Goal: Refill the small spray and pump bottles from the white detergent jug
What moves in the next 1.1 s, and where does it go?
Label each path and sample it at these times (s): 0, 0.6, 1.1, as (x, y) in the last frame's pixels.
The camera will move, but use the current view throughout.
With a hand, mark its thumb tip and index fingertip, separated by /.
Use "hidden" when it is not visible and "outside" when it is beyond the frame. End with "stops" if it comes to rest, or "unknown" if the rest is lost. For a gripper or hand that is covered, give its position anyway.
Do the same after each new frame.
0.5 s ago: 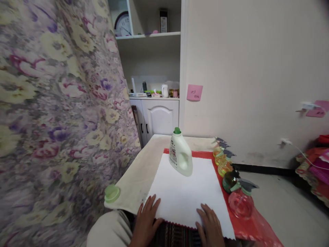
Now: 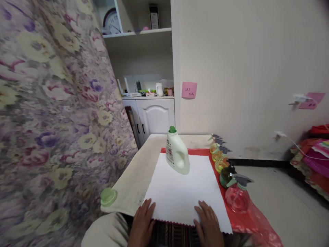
left hand: (150, 219)/(155, 205) (166, 223)/(174, 210) (180, 219)/(191, 213)
right hand: (197, 221)/(195, 209) (218, 229)/(212, 216) (218, 231)/(214, 217)

